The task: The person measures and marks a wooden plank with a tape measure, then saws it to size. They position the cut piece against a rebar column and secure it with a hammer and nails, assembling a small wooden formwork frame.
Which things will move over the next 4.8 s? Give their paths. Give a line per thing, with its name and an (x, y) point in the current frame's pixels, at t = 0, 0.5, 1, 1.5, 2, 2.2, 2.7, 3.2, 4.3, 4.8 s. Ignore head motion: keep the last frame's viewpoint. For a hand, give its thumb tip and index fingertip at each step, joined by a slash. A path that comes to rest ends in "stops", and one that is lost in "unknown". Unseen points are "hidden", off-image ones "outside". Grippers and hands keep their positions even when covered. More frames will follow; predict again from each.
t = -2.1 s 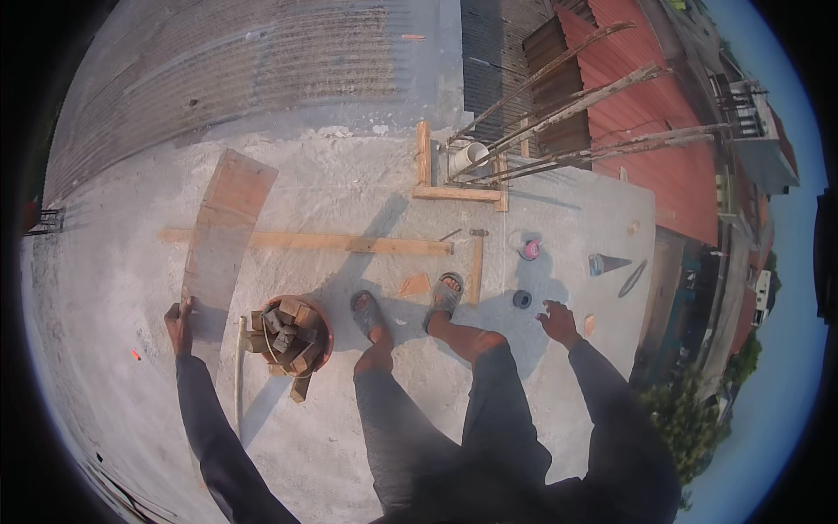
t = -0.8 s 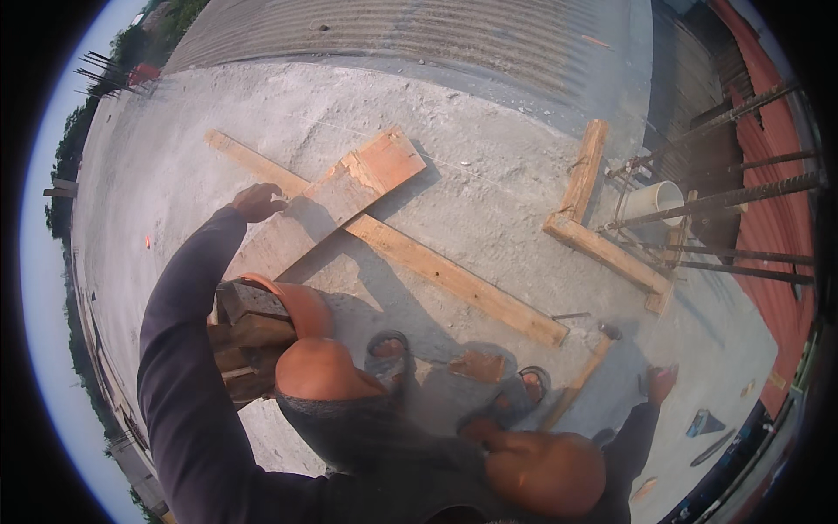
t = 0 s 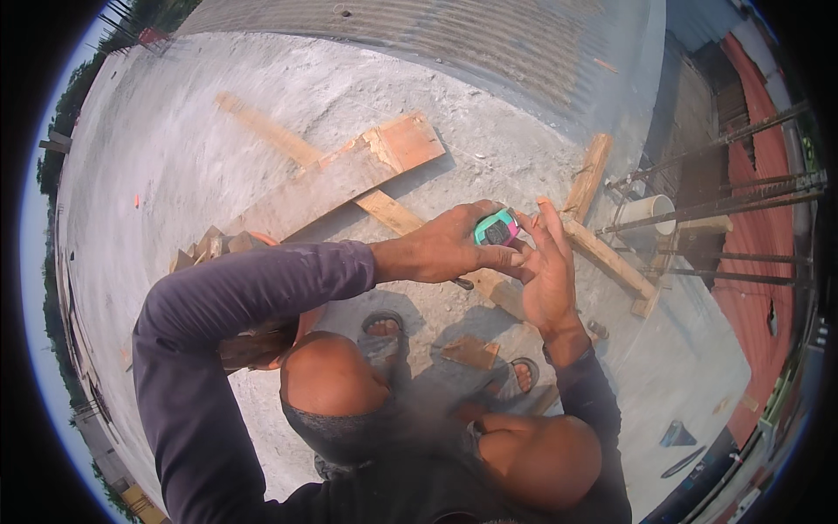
teal and pink tape measure: (496, 229) (395, 194) (284, 191) (292, 192) (285, 199) (287, 203) (287, 205) (288, 213) (181, 250) hidden
small orange marking piece: (543, 202) (438, 150) (478, 130) (504, 119) (466, 125) (414, 138) hidden hidden hidden hidden
left hand: (519, 266)/(507, 234) (402, 210)/(392, 202) (290, 194)/(293, 202) (298, 193)/(298, 200) (298, 194)/(292, 205) (299, 197)/(293, 207) (304, 198)/(304, 207) (308, 204)/(309, 213) (186, 261)/(182, 243) (183, 310)/(196, 299)
right hand: (542, 227)/(535, 205) (448, 147)/(446, 145) (447, 86)/(455, 93) (501, 117)/(506, 117) (461, 122)/(472, 115) (411, 138)/(422, 120) (323, 174)/(336, 159) (332, 169)/(335, 164) (326, 171)/(330, 168) (325, 172)/(341, 161)

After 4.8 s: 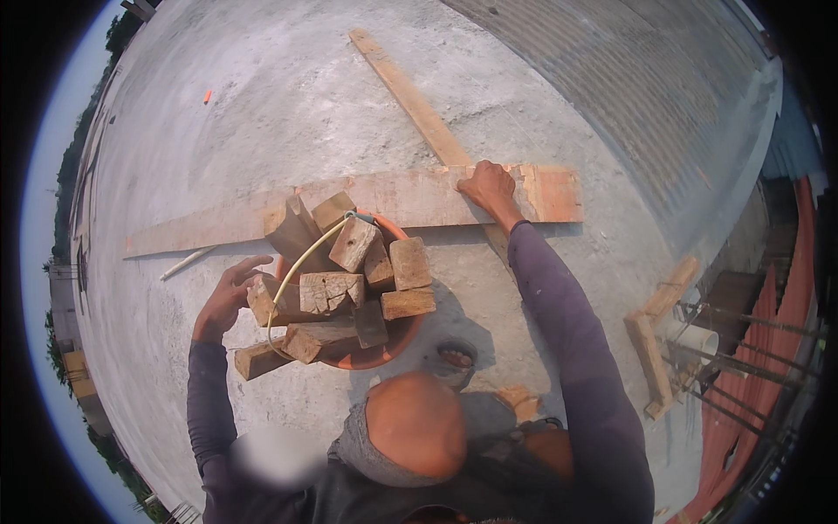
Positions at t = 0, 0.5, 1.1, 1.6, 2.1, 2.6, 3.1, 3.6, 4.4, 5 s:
wide plywood plank: (360, 195) (360, 195) (424, 191) (449, 132) (444, 126) (181, 80) hidden outside (375, 464) (387, 455)
long narrow wooden batten: (492, 233) (492, 233) (492, 233) (492, 233) (492, 233) (497, 209) (494, 209) (524, 189) (439, 301) (441, 335)
small orange marking piece: hidden (522, 271) (569, 418) (583, 494) hidden hidden hidden hidden hidden hidden
left hand: (251, 273)/(266, 259) (323, 152)/(322, 149) (441, 171)/(418, 175) (428, 115)/(409, 122) (399, 87)/(383, 99) outside (75, 115)/(89, 123) (394, 471)/(346, 396) (446, 396)/(422, 358) (443, 380)/(416, 358)
right hand: (460, 185)/(477, 180) (517, 282)/(525, 273) (574, 407)/(581, 402) (586, 489)/(592, 494) (580, 437)/(588, 433) (565, 317)/(570, 300) (528, 305)/(557, 271) (550, 372)/(580, 342) (428, 441)/(472, 418) (411, 471)/(454, 457)

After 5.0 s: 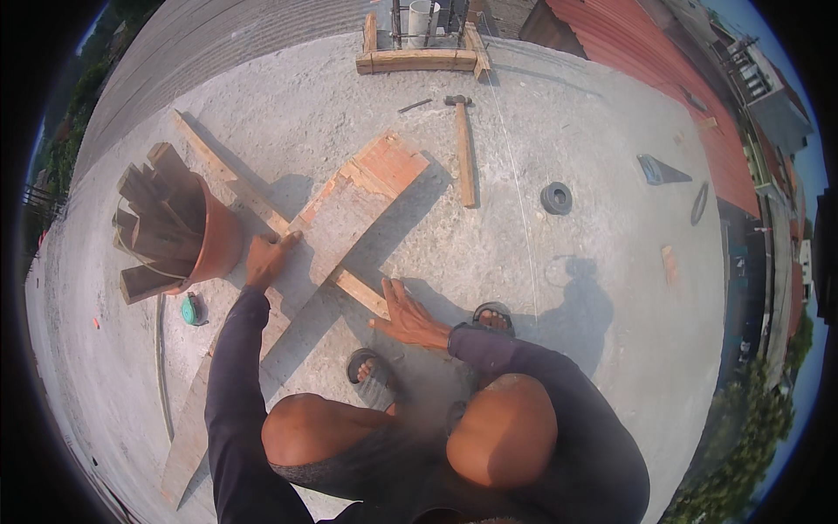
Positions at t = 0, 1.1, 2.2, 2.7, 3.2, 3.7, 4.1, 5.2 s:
wide plywood plank: (291, 286) (259, 286) (265, 284) (263, 271) (275, 262) (238, 308) (226, 317) (248, 285)
long narrow wooden batten: (283, 228) (262, 207) stops
hand saw with blue-grey handle: (660, 172) (661, 166) (652, 181) (650, 179) (660, 203) (637, 144) (301, 154) (276, 203)
left hand: (295, 235)/(283, 251) (261, 257)/(246, 261) (258, 260)/(247, 270) (251, 252)/(238, 259) (261, 241)/(252, 253) (283, 226)/(271, 238) (275, 220)/(261, 229) (288, 201)/(277, 205)
right hand: (378, 324)/(391, 284) (644, 165)/(657, 166) (643, 191)/(648, 188) (651, 192)/(654, 187) (672, 206)/(678, 198) (615, 228)/(639, 189) (362, 179)/(400, 80) (338, 275)/(343, 245)

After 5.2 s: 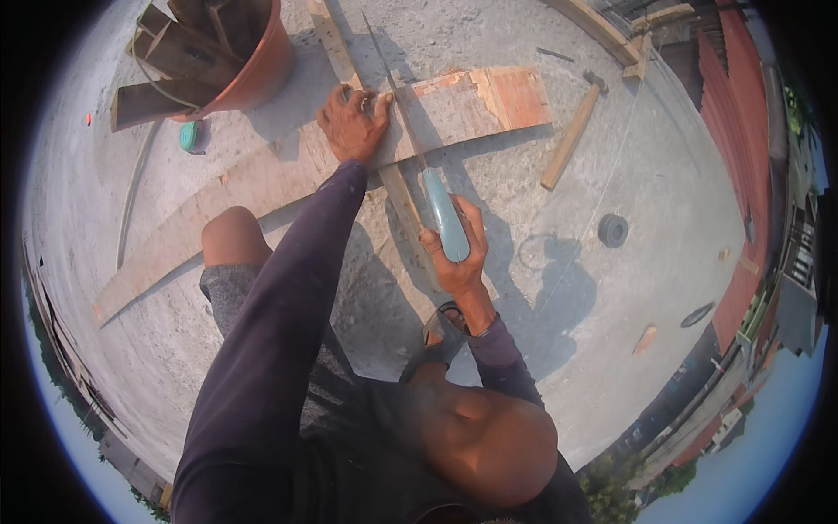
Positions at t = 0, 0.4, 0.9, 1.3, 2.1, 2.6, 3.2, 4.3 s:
hand saw with blue-grey handle: (423, 164) (423, 169) (436, 202) (438, 198) (446, 236) (446, 233) (449, 229) (411, 131)
left hand: (388, 100)/(372, 95) (389, 102)/(370, 97) (371, 95)/(361, 98) stops
right hand: (421, 234)/(441, 206) (423, 248)/(448, 211) (434, 251)/(460, 214) (439, 253)/(462, 220) (449, 298)/(471, 260) (453, 304)/(488, 270) (451, 307)/(488, 260) (431, 227)/(459, 188)

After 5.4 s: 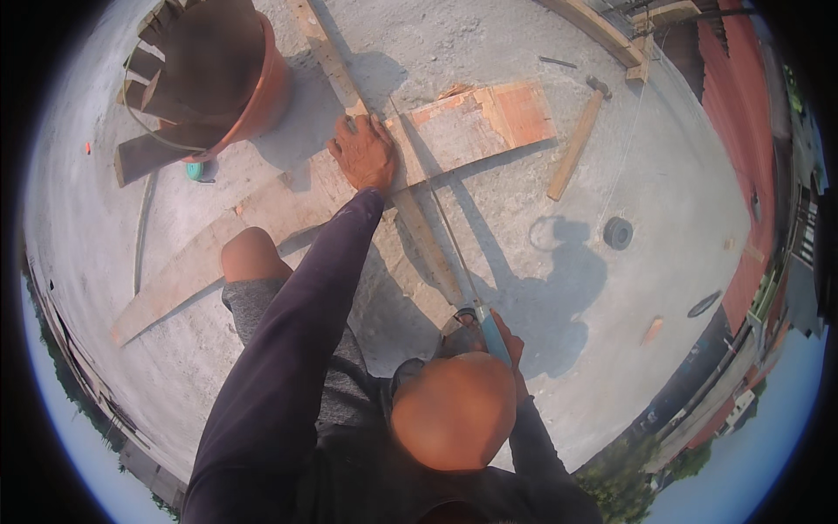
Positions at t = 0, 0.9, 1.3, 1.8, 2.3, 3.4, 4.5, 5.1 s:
hand saw with blue-grey handle: (461, 262) (462, 259) (466, 265) (460, 255) (442, 207) (445, 235) (434, 198) (438, 212)
right hand: (464, 313)/(484, 282) (470, 319)/(489, 288) (468, 327)/(489, 293) (462, 317)/(482, 281) (446, 284)/(467, 247) (454, 297)/(473, 264) (450, 282)/(468, 251) (449, 295)/(472, 259)

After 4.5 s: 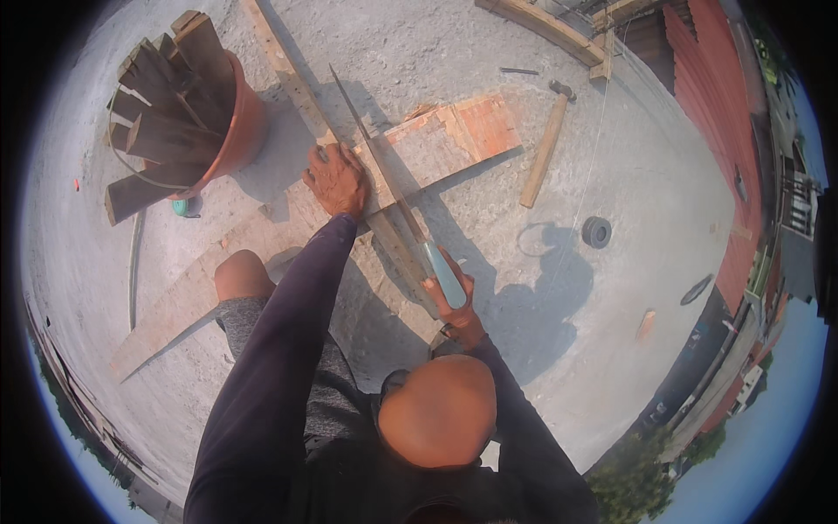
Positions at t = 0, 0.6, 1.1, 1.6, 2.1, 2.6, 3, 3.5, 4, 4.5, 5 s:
hand saw with blue-grey handle: (409, 217) (411, 231) (430, 262) (440, 282) (435, 279) (421, 259) (430, 276) (406, 237) (404, 236) (390, 212) (413, 256)
right hand: (431, 298)/(447, 266) (430, 310)/(449, 273) (440, 326)/(459, 294) (453, 333)/(466, 305) (445, 334)/(462, 305) (441, 332)/(461, 292) (445, 338)/(465, 301) (432, 320)/(447, 279) (428, 316)/(445, 276) (418, 302)/(434, 260) (433, 316)/(446, 280)

